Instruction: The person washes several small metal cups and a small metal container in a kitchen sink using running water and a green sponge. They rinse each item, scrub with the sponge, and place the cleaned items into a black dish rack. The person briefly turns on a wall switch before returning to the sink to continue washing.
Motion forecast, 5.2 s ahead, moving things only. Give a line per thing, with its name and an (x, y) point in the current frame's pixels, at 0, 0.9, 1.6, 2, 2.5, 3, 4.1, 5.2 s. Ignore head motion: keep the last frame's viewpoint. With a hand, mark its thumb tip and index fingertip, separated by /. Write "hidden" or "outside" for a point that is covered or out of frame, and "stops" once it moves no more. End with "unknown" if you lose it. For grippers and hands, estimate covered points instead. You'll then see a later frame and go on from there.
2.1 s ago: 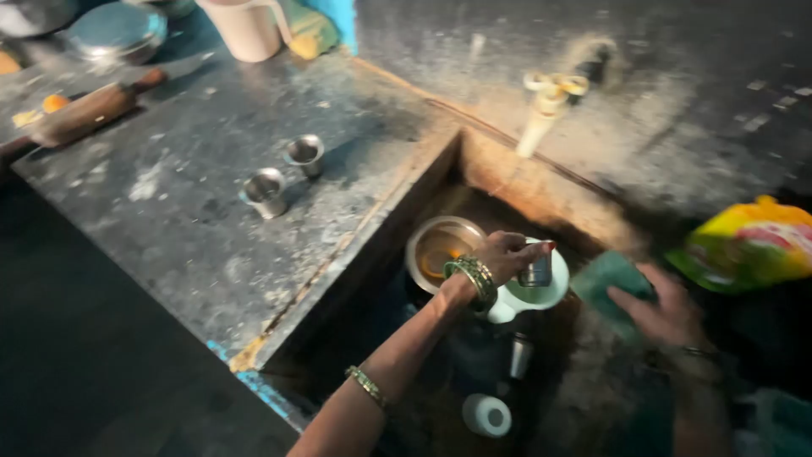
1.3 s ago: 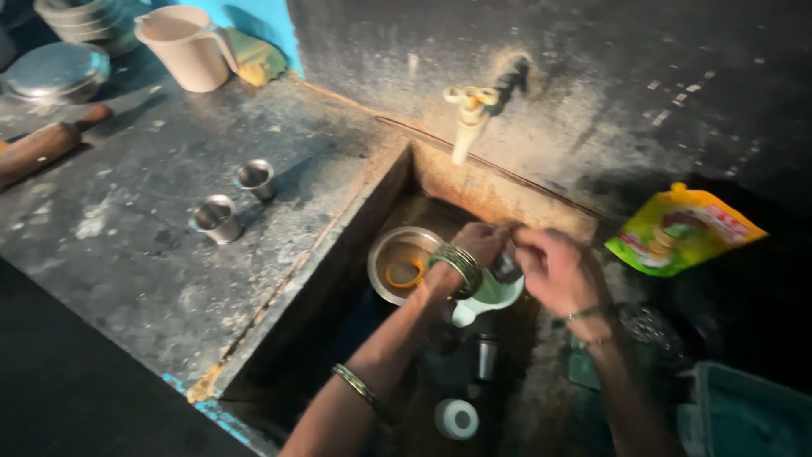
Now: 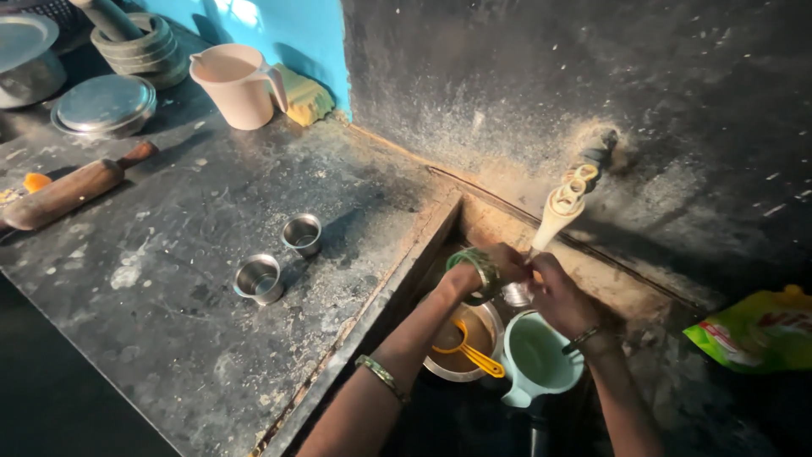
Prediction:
small steel cup: (518, 289) (529, 246) (523, 265) (522, 270) (522, 265) (521, 283) (520, 261) (515, 262)
left hand: (524, 277)/(521, 274) (518, 240)/(517, 249) (508, 243)/(513, 259) (522, 283)/(522, 249) (498, 241)/(514, 262) (518, 255)/(494, 261) (498, 247)/(523, 272) (493, 243)/(508, 268)
right hand: (524, 281)/(521, 262) (514, 244)/(509, 253) (502, 275)/(508, 282) (518, 262)/(506, 272) (500, 294)/(500, 275) (540, 267)/(525, 266) (514, 290)/(511, 264) (507, 291)/(502, 266)

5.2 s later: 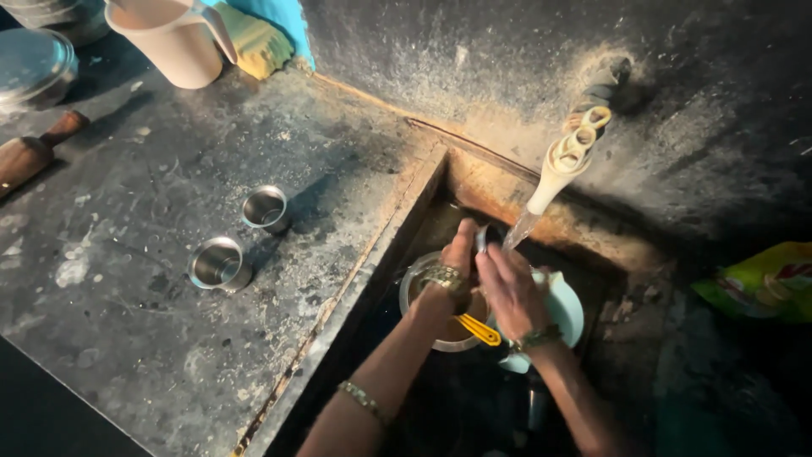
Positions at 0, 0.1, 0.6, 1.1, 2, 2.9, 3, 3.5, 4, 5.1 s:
small steel cup: (490, 241) (492, 245) (485, 247) (484, 243) (499, 239) (500, 237) (510, 231) (516, 226) (504, 253) (481, 279)
cream plastic tap handle: (582, 136) (582, 136) (582, 136) (582, 136) (582, 136) (582, 136) (582, 136) (551, 186) (555, 173) (555, 173)
left hand: (466, 221)/(484, 245) (465, 228)/(495, 249) (464, 227)/(483, 251) (489, 226)/(469, 234) (470, 226)/(499, 245) (509, 266)/(488, 219) (520, 259)/(505, 203) (531, 252)/(519, 194) (509, 270)/(507, 220) (482, 245)/(493, 269)
right hand: (481, 275)/(475, 250) (478, 292)/(482, 258) (484, 280)/(474, 257) (501, 238)/(489, 239) (488, 255)/(498, 243) (545, 230)/(531, 218) (585, 186)/(581, 173) (524, 179)/(534, 153) (558, 233)/(538, 227) (498, 265)/(490, 254)

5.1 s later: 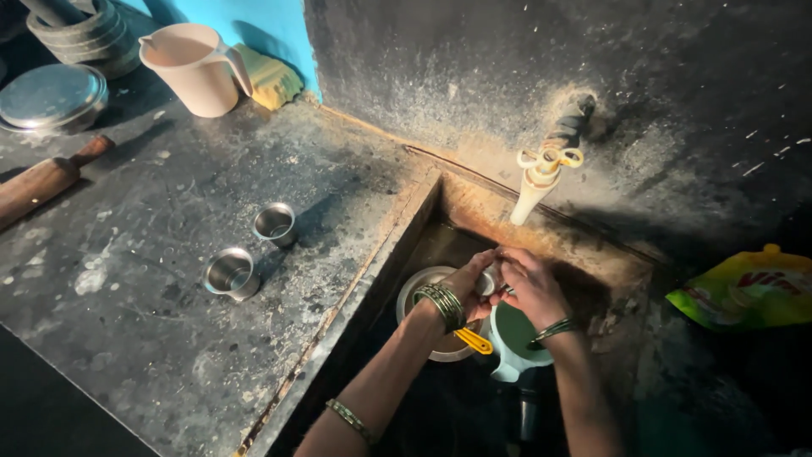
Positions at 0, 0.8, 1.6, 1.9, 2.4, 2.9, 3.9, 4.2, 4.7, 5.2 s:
small steel cup: (488, 281) (478, 274) (465, 271) (462, 272) (474, 266) (470, 283) (323, 276) (317, 277) (350, 264) (402, 268)
small steel tumbler: (275, 225) (275, 225) (275, 225) (275, 225) (275, 225) (275, 225) (275, 225) (300, 229) (373, 214) (465, 260)
left hand: (490, 248)/(501, 271) (473, 248)/(479, 282) (460, 244)/(467, 282) (460, 246)/(464, 288) (472, 235)/(485, 261) (468, 256)/(478, 289) (342, 275)/(315, 256) (337, 275)/(304, 255) (370, 275)/(332, 244) (415, 278)/(420, 267)
right hand: (505, 267)/(498, 257) (494, 259)/(484, 253) (481, 256)/(472, 249) (477, 258)/(468, 250) (491, 251)/(488, 238) (487, 269)/(482, 258) (334, 234)/(312, 222) (317, 242)/(314, 226) (401, 207)/(393, 217) (486, 235)/(455, 247)

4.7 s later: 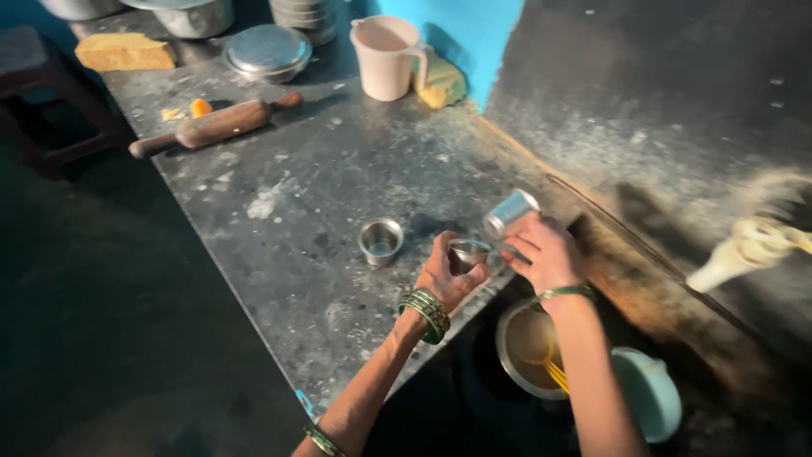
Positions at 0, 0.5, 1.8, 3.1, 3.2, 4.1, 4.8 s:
small steel cup: (467, 255) (515, 273) (606, 280) (609, 298) (610, 299) (538, 305) (444, 291)
small steel tumbler: (511, 213) (596, 279) (617, 303) (633, 328) (634, 330) hidden (448, 267)
wider steel cup: (381, 241) (381, 241) (381, 241) (381, 241) (381, 241) (381, 241) (479, 301)
cream plastic tap handle: hidden hidden (753, 240) (785, 240) stops
left hand: (485, 270)/(453, 233) (529, 284)/(530, 278) (622, 277)/(616, 283) (631, 357)/(624, 307) (636, 360)/(625, 307) (536, 285)/(551, 282) (444, 278)/(461, 276)
right hand: (534, 215)/(520, 223) (618, 263)/(577, 266) (762, 210)/(716, 226) (559, 279)/(549, 269) (481, 262)/(475, 250) (447, 254)/(440, 237) (478, 255)/(469, 243)

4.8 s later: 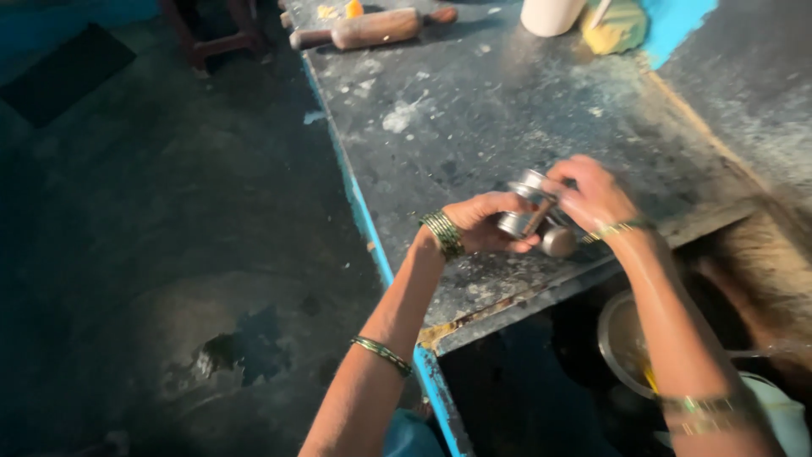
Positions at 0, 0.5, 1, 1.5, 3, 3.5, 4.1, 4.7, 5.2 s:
small steel cup: (518, 218) (664, 267) (648, 231) (651, 227) (730, 280) (721, 277) (711, 272) (729, 285) (684, 295)
small steel tumbler: (534, 190) (688, 254) (666, 240) (693, 241) (719, 296) (716, 295) (712, 294) (690, 302) (674, 309)
wider steel cup: (557, 232) (723, 263) (723, 287) (740, 289) (780, 313) (769, 290) (778, 312) (803, 299) (725, 311)
left hand: (524, 204)/(538, 210) (693, 271)/(689, 270) (671, 233)/(667, 224) (660, 219)/(668, 221) (739, 315)/(740, 313) (681, 269)/(693, 275) (705, 264)/(706, 249) (733, 306)/(746, 280) (689, 333)/(706, 307)
right hand: (561, 194)/(555, 181) (710, 274)/(724, 260) (701, 290)/(704, 287) (734, 281)/(704, 270) (715, 318)/(798, 278) (737, 294)/(708, 295) (766, 297)/(770, 278) (721, 307)/(733, 301) (710, 280)/(705, 290)

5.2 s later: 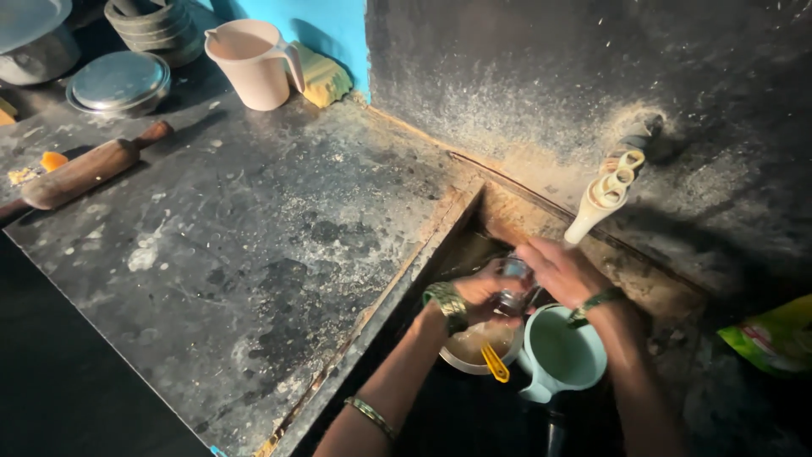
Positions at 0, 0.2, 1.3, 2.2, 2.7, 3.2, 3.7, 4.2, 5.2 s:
small steel cup: (514, 273) (539, 276) (551, 253) (520, 301) (516, 293) (514, 294) (506, 295) (503, 290) (514, 278)
small steel tumbler: (513, 288) hidden hidden (537, 295) (536, 286) (534, 287) (527, 288) (524, 285) (528, 281)
wider steel cup: (510, 302) hidden hidden (547, 291) (552, 280) (552, 283) (544, 282) (540, 280) (538, 288)
cream plastic tap handle: (622, 175) (622, 175) (606, 175) (584, 177) stops
left hand: (527, 307)/(533, 275) (544, 295)/(531, 252) (569, 282)/(559, 230) (541, 276)/(540, 295) (539, 270)/(541, 281) (536, 269)/(538, 277) (532, 273)/(533, 288) (512, 300)/(526, 293) (523, 254)/(522, 269)
right hand: (524, 252)/(528, 259) (597, 244)/(588, 226) (603, 188)/(606, 173) (557, 295)/(532, 290) (559, 288)/(545, 279) (556, 285)/(544, 276) (560, 279)/(550, 277) (556, 271)/(533, 264) (559, 264)/(527, 261)

